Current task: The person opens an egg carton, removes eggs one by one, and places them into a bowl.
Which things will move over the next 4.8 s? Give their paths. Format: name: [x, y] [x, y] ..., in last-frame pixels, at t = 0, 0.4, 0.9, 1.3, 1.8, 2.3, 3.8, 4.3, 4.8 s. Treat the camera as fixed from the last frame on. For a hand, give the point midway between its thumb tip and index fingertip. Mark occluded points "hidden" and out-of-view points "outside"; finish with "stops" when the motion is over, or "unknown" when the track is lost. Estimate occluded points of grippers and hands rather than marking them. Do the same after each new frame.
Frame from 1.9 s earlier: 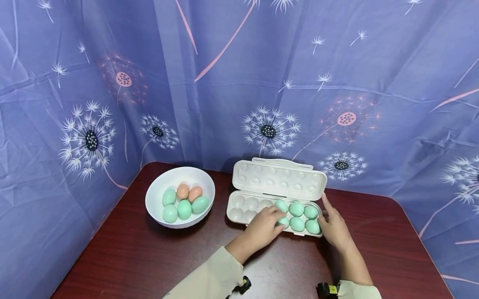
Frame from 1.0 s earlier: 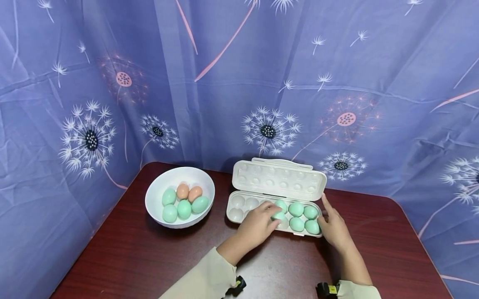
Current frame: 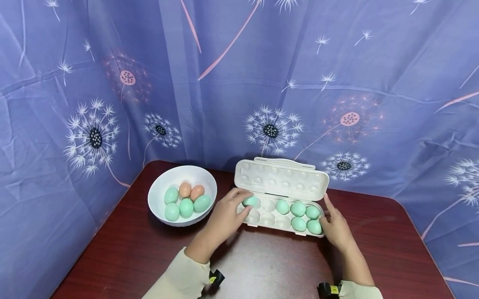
mint green egg: [252, 202] [237, 196] [214, 186] [201, 189] [196, 206] [196, 209] stops
left hand: [255, 201] [241, 195] [218, 183] [206, 186] [202, 199] [202, 207] [204, 196] [226, 188] [251, 196]

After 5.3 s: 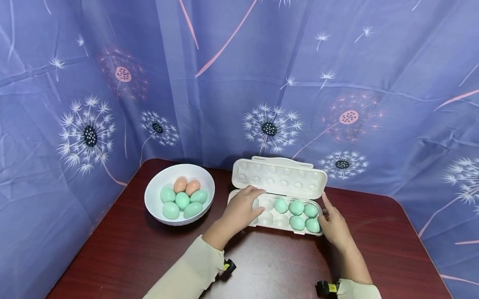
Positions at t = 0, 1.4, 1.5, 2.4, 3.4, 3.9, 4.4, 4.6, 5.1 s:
mint green egg: [281, 205] [281, 207] [281, 206] [278, 202] [256, 202] [235, 200] [212, 196] [201, 194] [183, 198]
left hand: [268, 200] [285, 205] [285, 205] [282, 202] [260, 203] [239, 200] [215, 196] [204, 195] [186, 196]

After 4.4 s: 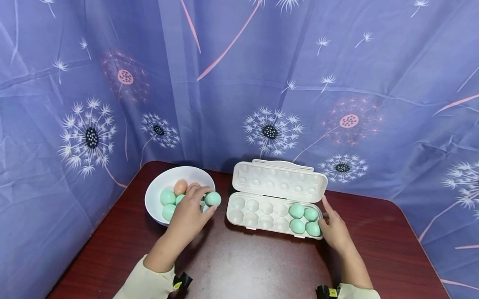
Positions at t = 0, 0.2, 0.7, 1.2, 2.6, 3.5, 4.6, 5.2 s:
mint green egg: [213, 199] [202, 196] [183, 200] [179, 212] [182, 213] stops
left hand: [216, 198] [205, 197] [187, 198] [183, 211] [186, 213] [189, 211] [254, 202] [285, 217]

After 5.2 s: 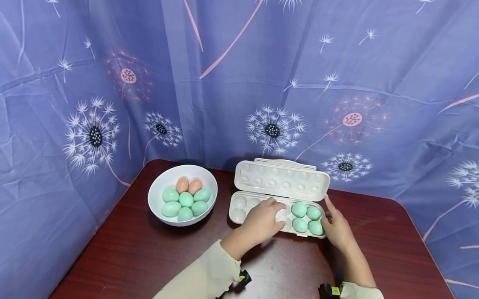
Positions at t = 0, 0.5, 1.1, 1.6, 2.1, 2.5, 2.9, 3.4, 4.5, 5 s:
mint green egg: [299, 225] [299, 225] [301, 225] [301, 226] [301, 223] [299, 220] [292, 213] [272, 208] [213, 178] [205, 190]
left hand: [288, 216] [303, 221] [307, 224] [308, 223] [307, 221] [305, 218] [297, 213] [277, 208] [215, 175] [209, 185]

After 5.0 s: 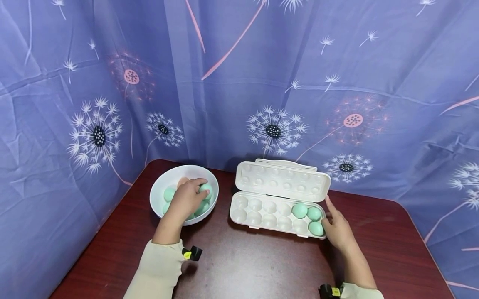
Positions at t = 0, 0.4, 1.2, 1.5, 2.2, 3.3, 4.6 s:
left hand: [210, 185] [212, 192] [214, 194] [213, 196] [213, 197] [250, 195] [306, 208]

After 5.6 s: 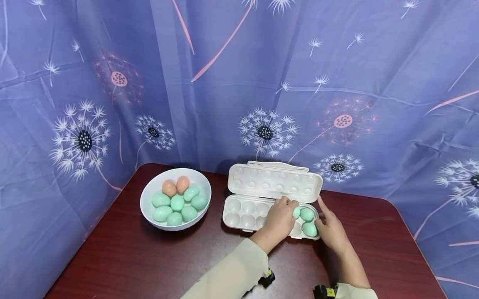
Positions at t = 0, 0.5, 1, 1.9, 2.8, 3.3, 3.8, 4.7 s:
mint green egg: [295, 213] [296, 211] [292, 209] [266, 193] [214, 180] [188, 179] [181, 184] [177, 185]
left hand: [299, 212] [300, 211] [297, 208] [272, 193] [219, 177] [193, 177] [184, 182] [180, 184]

